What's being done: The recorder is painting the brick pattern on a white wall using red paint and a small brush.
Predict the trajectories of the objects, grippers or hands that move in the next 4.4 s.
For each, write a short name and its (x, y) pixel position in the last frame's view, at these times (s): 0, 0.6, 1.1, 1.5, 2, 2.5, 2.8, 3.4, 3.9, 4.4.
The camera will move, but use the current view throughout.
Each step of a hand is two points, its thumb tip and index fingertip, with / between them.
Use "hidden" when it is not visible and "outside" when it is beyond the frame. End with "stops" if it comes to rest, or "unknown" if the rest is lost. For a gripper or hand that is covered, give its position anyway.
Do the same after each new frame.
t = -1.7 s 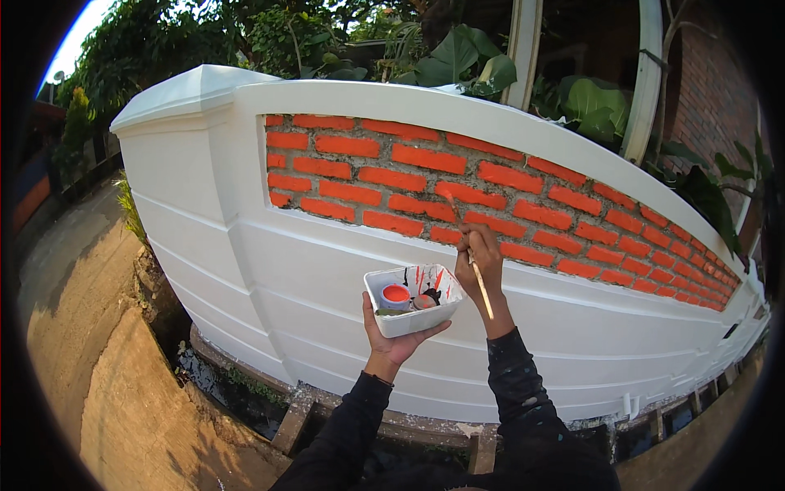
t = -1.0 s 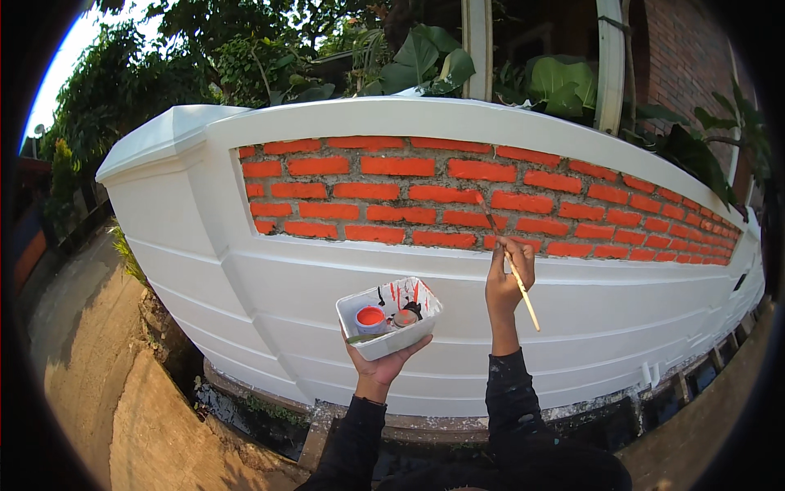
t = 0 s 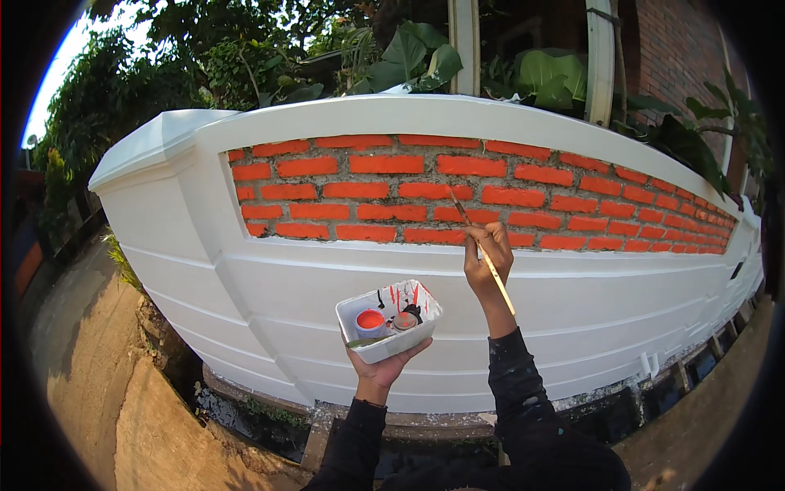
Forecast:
white plastic tub with paint cups: (389, 319) (387, 319) (375, 327) (384, 328) (382, 332) (381, 331) (380, 330) (381, 332) (383, 333) (397, 340)
long wooden paintbrush: (483, 252) (495, 254) (496, 259) (483, 258) (486, 261) (481, 262) (479, 258) (478, 258) (477, 258) (488, 297)
right hand: (469, 233)/(469, 227) (482, 237)/(480, 233) (484, 238)/(481, 232) (474, 244)/(468, 237) (480, 248)/(472, 243) (469, 249)/(463, 251) (464, 248)/(459, 247) (464, 244)/(458, 244) (466, 245)/(461, 246) (465, 301)/(479, 292)

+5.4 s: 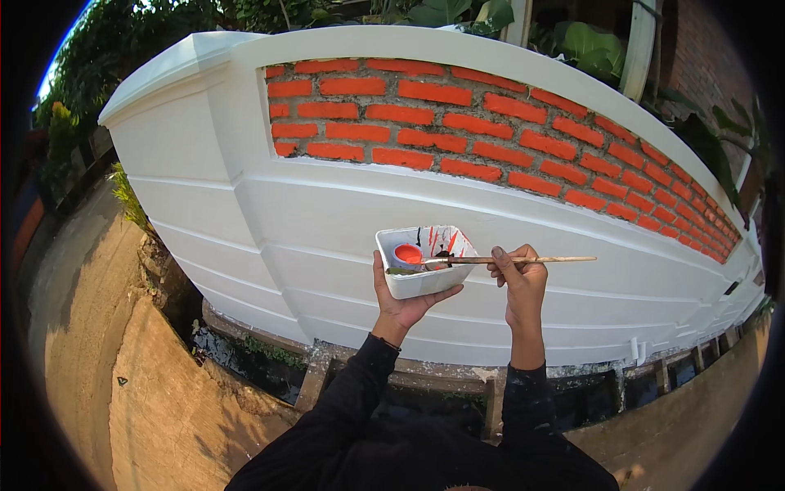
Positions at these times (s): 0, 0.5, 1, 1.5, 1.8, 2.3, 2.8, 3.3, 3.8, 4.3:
white plastic tub with paint cups: hidden hidden (422, 222) (398, 227) (390, 228) (381, 237) (374, 238) (374, 240) stops
long wooden paintbrush: (503, 260) (480, 243) (515, 206) (490, 200) (463, 205) (462, 205) (465, 194) (481, 202) (462, 192) (451, 188)
right hand: (495, 248)/(504, 259) (489, 248)/(493, 246) (506, 194)/(512, 198) (479, 186)/(485, 189) (457, 187)/(461, 189) (451, 186)/(455, 185) (452, 179)/(456, 178) (469, 183)/(473, 184) (449, 178)/(452, 178) (438, 177)/(441, 176)

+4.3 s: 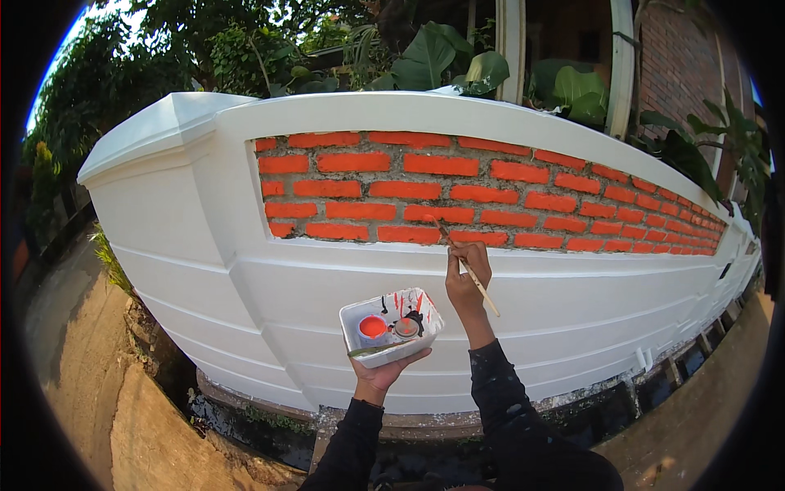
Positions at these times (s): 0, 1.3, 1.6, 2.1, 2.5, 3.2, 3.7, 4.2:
white plastic tub with paint cups: (391, 327) (399, 331) (402, 330) (406, 329) (404, 330) (400, 333) (387, 337) (374, 342)
long wooden paintbrush: (466, 265) (498, 281) (470, 278) (481, 280) (491, 283) (475, 279) (452, 273) (490, 281)
right hand: (451, 255)/(456, 255) (485, 260)/(490, 262) (460, 263)/(465, 263) (477, 265)/(481, 268) (482, 268)/(486, 268) (467, 266)/(471, 267) (442, 262)/(446, 263) (476, 258)/(481, 261)

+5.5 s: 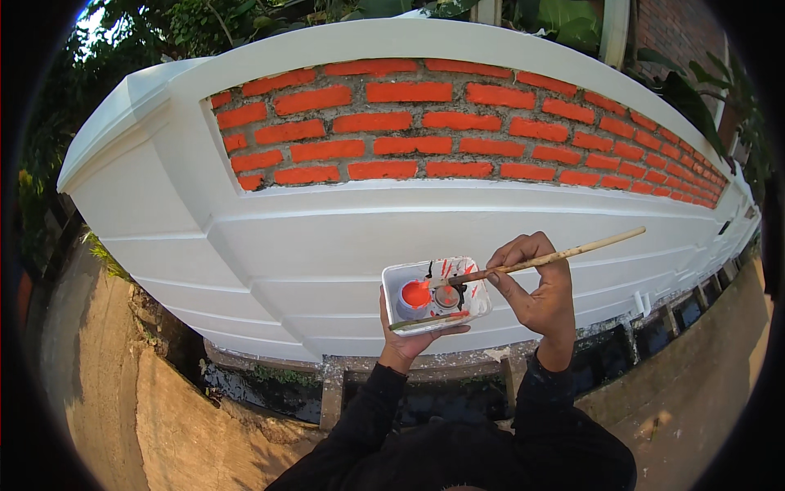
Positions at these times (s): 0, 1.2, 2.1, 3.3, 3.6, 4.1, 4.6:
white plastic tub with paint cups: (434, 295) (459, 260) (456, 246) (420, 290) (424, 284) (419, 274) (414, 278)
long wooden paintbrush: (534, 261) (523, 276) (500, 252) (500, 229) (496, 225) (486, 218) (488, 222)
left hand: (386, 286)/(437, 275) (408, 260)/(459, 245) (409, 246)/(455, 231) (379, 295)/(422, 274) (379, 288)/(426, 267) (378, 279)/(421, 257) (372, 282)/(416, 260)
right hand: (490, 274)/(511, 264) (528, 277)/(535, 280) (513, 256)/(506, 255) (489, 215)/(497, 218) (480, 210)/(488, 213) (470, 205)/(478, 207) (471, 209)/(480, 211)

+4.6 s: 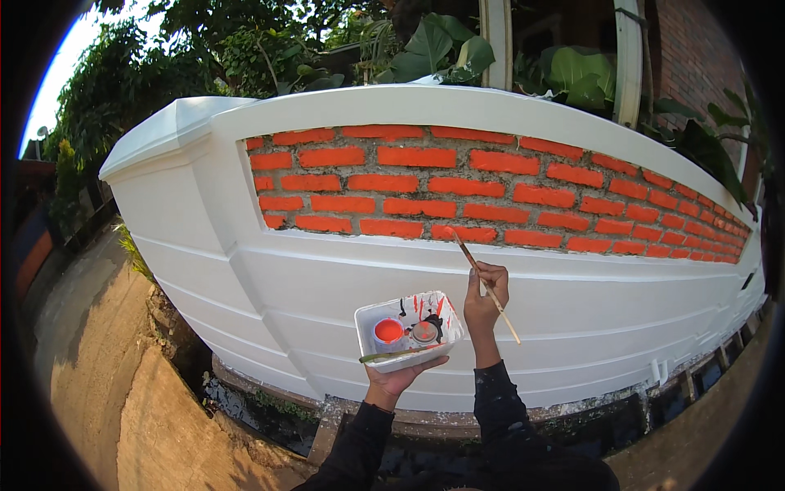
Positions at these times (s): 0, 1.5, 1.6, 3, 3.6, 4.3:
long wooden paintbrush: (486, 285) (482, 292) (476, 292) (484, 296) (500, 297) (506, 286)
right hand: (470, 271)/(478, 274) (468, 278)/(472, 280) (467, 278)/(471, 280) (478, 282)/(482, 284) (489, 283)/(493, 286) (491, 273)/(493, 267)

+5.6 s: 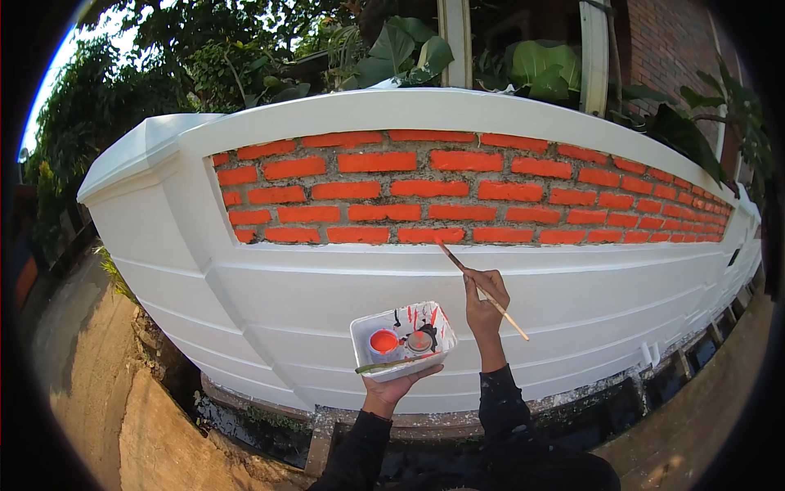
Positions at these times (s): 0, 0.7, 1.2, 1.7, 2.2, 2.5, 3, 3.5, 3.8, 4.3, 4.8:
white plastic tub with paint cups: (402, 340) (404, 341) (392, 344) (365, 352) (370, 362) (372, 368) (401, 372) (397, 373) (381, 365) (370, 353) (370, 352)
long wooden paintbrush: (482, 290) (490, 290) (467, 293) (478, 286) (485, 277) (502, 304) (462, 360) (437, 361) (436, 356) (423, 362) (430, 359)
left hand: (363, 340)/(408, 326) (364, 340)/(409, 325) (353, 344)/(398, 329) (325, 349)/(370, 336) unknown
right hand: (470, 276)/(470, 268) (478, 281)/(478, 273) (460, 282)/(459, 275) (467, 271)/(467, 263) (476, 258)/(476, 248) (491, 291)/(509, 286) (427, 361)/(450, 353) (402, 372)/(418, 364) (408, 362)/(430, 357) (423, 360)/(438, 364) (448, 366)/(446, 366)

